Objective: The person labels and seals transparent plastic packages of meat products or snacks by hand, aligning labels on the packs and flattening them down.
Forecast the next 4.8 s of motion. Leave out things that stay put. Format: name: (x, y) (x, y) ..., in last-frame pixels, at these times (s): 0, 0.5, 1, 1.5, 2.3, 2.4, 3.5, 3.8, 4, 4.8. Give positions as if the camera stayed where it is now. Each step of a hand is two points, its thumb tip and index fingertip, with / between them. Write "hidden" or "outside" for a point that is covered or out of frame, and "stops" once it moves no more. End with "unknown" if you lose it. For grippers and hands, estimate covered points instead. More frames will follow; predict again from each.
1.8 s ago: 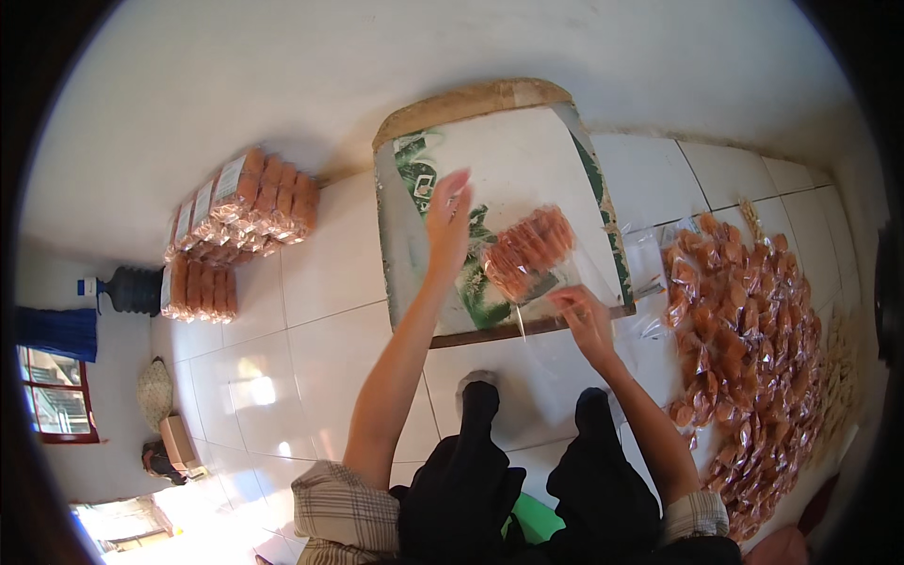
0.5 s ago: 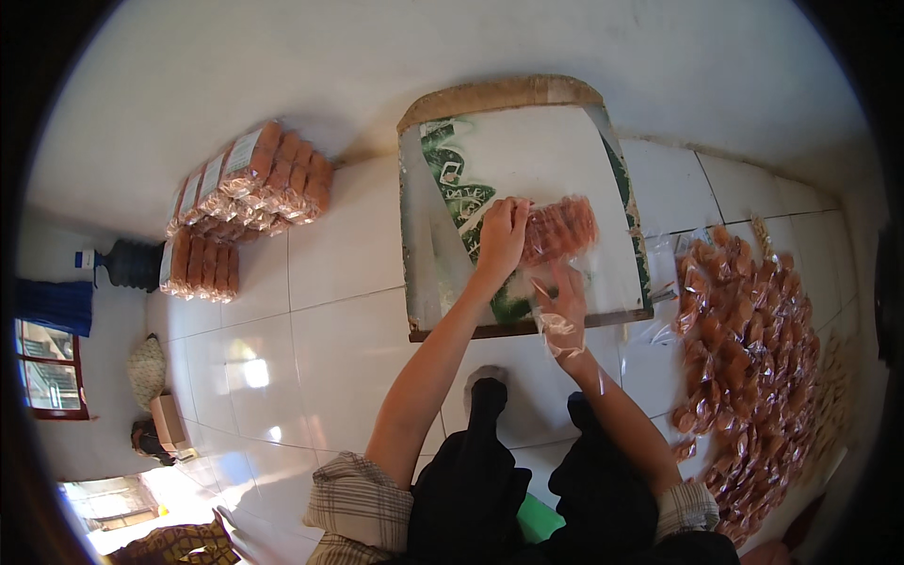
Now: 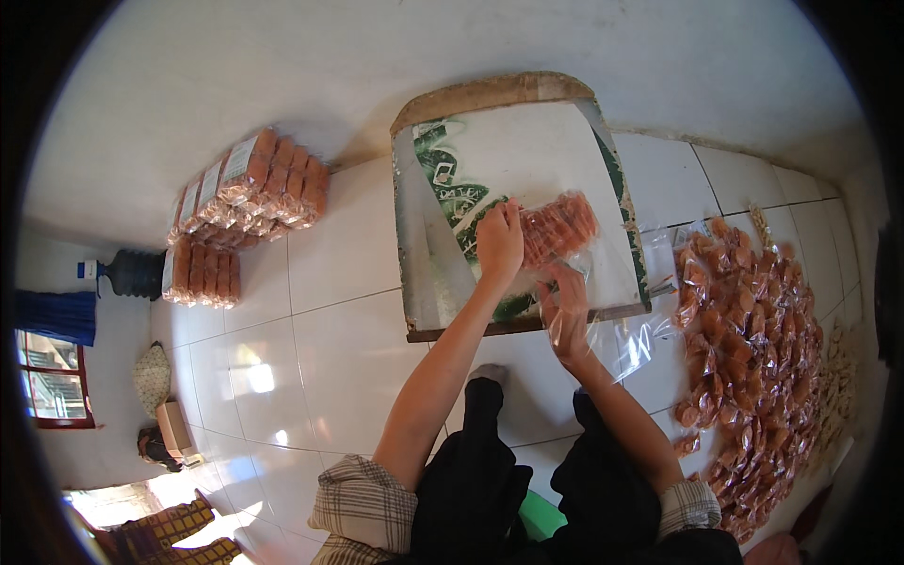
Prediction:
large clear plastic bag of snack packets: (555, 234) (552, 229) (557, 216) (560, 213) (558, 223) (556, 223) (557, 224) (553, 226) (554, 229) (568, 242)
left hand: (511, 198)/(513, 216) (507, 196)/(507, 214) (532, 220)/(490, 209) (550, 217)/(532, 216) (543, 203)/(542, 180) (541, 203)/(540, 181) (552, 215)/(536, 189) (557, 224)/(533, 195) (558, 223)/(533, 191) (566, 230)/(582, 199)
right hand: (540, 289)/(548, 264) (537, 272)/(547, 252) (537, 256)/(551, 242) (535, 242)/(564, 230) (554, 262)/(560, 246) (553, 261)/(559, 245) (553, 253)/(564, 234) (568, 249)/(567, 240) (590, 255)/(595, 241) (577, 254)/(594, 228)

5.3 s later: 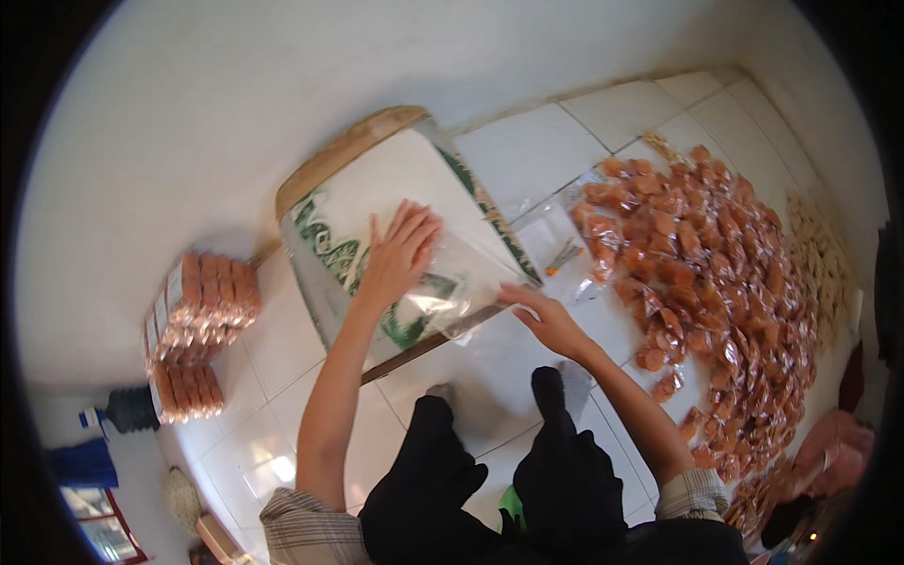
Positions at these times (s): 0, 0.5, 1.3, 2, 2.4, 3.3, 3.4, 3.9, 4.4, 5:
large clear plastic bag of snack packets: (424, 266) (421, 255) (421, 255) (421, 255) (421, 255) (416, 224) stops
bunch of small orange snack packets: hidden (631, 266) (640, 249) (489, 282) (483, 279) (527, 322) (525, 307) (439, 257) (439, 263) (428, 263)
left hand: (431, 250)/(443, 222) (617, 287)/(617, 254) (620, 256)/(622, 229) (455, 258)/(462, 221) (453, 263)/(445, 232) (427, 276)/(400, 254) (425, 275)/(400, 258) (422, 250)/(397, 247) (425, 253)/(408, 245) (436, 252)/(394, 249)
right hand: (523, 310)/(508, 293) (634, 282)/(648, 258) (648, 265)/(655, 226) (483, 309)/(497, 233) (483, 301)/(490, 234) (543, 317)/(536, 310) (533, 306)/(529, 293) (434, 268)/(442, 233) (450, 281)/(442, 233) (454, 283)/(437, 253)

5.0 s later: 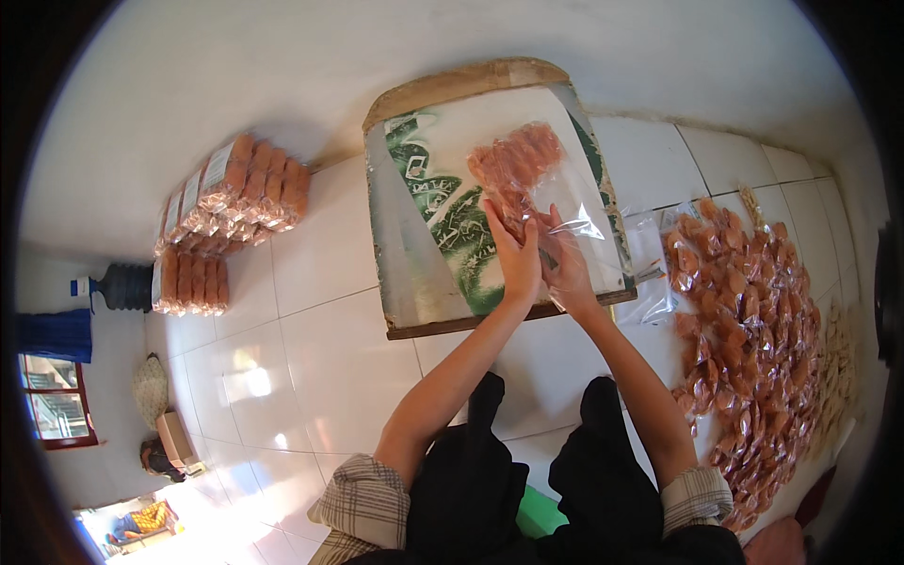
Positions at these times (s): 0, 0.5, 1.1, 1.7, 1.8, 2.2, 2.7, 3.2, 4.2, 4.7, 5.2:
bunch of small orange snack packets: (528, 226) (535, 220) (535, 220) (535, 220) (535, 220) (535, 220) (535, 220) (531, 223) (514, 204) (513, 206) (519, 217)
bunch of small orange snack packets: hidden hidden (682, 339) (704, 293) (691, 290) (640, 296) (621, 331) (600, 270) (553, 202) (545, 202) (552, 208)
left hand: (538, 218)/(488, 198) (655, 301)/(661, 246) (669, 338)/(691, 313) (714, 299)/(714, 278) (704, 284)/(706, 282) (653, 260)/(646, 247) (563, 304)/(569, 244) (580, 294)/(582, 243) (556, 206)/(482, 185) (556, 210)/(471, 178) (678, 376)/(713, 339)
right hand: (540, 256)/(537, 219) (688, 345)/(691, 330) (689, 357)/(704, 340) (711, 324)/(742, 303) (681, 326)/(726, 287) (630, 311)/(675, 264) (628, 338)/(626, 322) (597, 280)/(602, 259) (533, 253)/(542, 201) (560, 286)/(585, 230) (695, 390)/(723, 376)

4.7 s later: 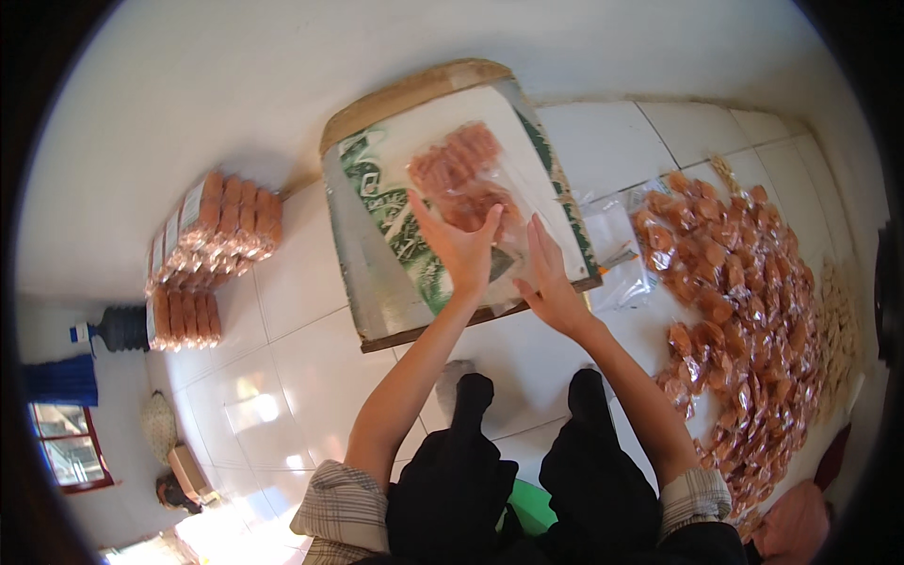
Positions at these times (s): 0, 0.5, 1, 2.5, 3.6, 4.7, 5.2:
bunch of small orange snack packets: hidden (697, 340) (685, 355) (580, 275) (547, 336) (543, 220) (528, 219)
left hand: (500, 209)/(413, 191) (659, 356)/(690, 314) (665, 344)/(686, 327) (567, 226)/(562, 228) (523, 277)/(531, 237) (531, 177)/(531, 183) (535, 189)/(528, 196)
right hand: (517, 283)/(532, 224) (682, 367)/(711, 349) (661, 368)/(687, 353) (565, 302)/(592, 239) (546, 348)/(553, 306) (539, 248)/(549, 201) (534, 248)/(534, 206)

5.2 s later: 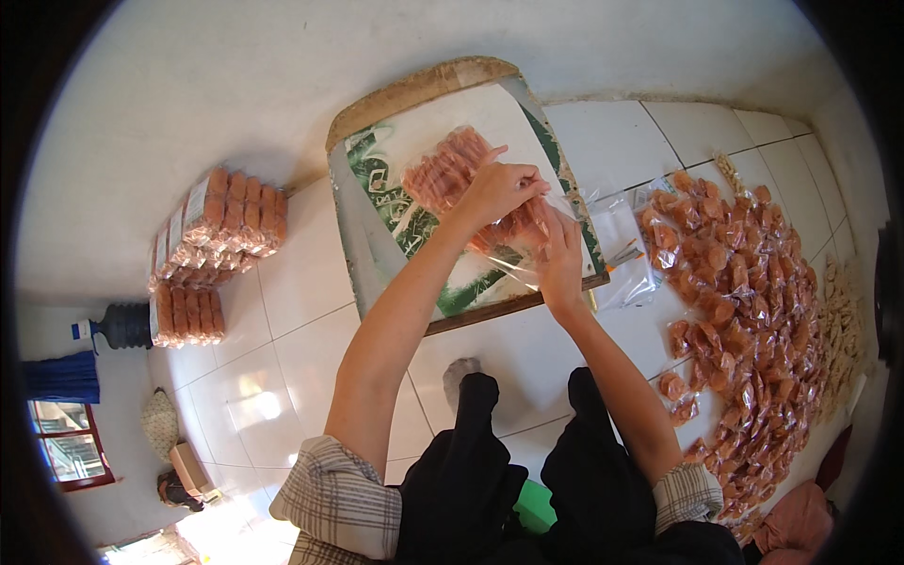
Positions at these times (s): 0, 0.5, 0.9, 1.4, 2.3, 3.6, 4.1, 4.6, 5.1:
large clear plastic bag of snack packets: (473, 195) (471, 196) (471, 199) (475, 205) (493, 207) (526, 215) (480, 211) (473, 209) (487, 210)
bunch of small orange snack packets: (540, 216) (527, 203) (518, 193) (519, 194) hidden hidden hidden hidden hidden
bunch of small orange snack packets: hidden hidden hidden hidden hidden (694, 267) (609, 310) (547, 275) (529, 258)
left hand: (546, 186)/(539, 193) (520, 162)/(514, 147) (492, 166)/(467, 136) (514, 196)/(502, 166) (538, 204)/(539, 197) (674, 267)/(670, 204) (453, 185)/(437, 159) (461, 176)/(437, 148) (481, 188)/(445, 151)
right hand: (544, 246)/(545, 203) (534, 228)/(539, 194) (535, 224)/(538, 206) (537, 221)/(540, 208) (584, 274)/(581, 253) (701, 286)/(709, 257) (610, 312)/(609, 295) (549, 290)/(542, 264) (517, 256)/(517, 234)

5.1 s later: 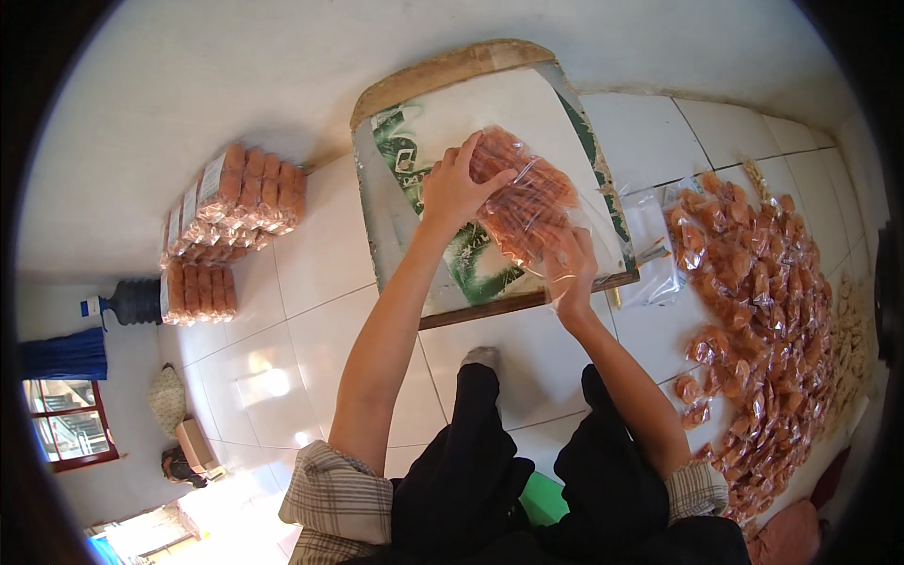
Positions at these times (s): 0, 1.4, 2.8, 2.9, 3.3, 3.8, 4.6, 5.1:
large clear plastic bag of snack packets: (520, 198) (517, 198) (507, 201) (505, 203) (500, 198) (503, 197) (493, 198) (474, 204)
left hand: (512, 174)/(475, 134) (524, 203)/(469, 132) (563, 211)/(549, 164) (563, 211)/(549, 164) (568, 212)/(554, 168) (486, 181)/(479, 165) (508, 282)/(506, 286) (461, 233)/(437, 225)
right hand: (545, 247)/(547, 225) (569, 246)/(575, 234) (565, 226)/(567, 220) (563, 224)/(565, 220) (560, 228)/(567, 208) (560, 264)/(567, 239) (510, 264)/(514, 262) (512, 272)/(511, 255)

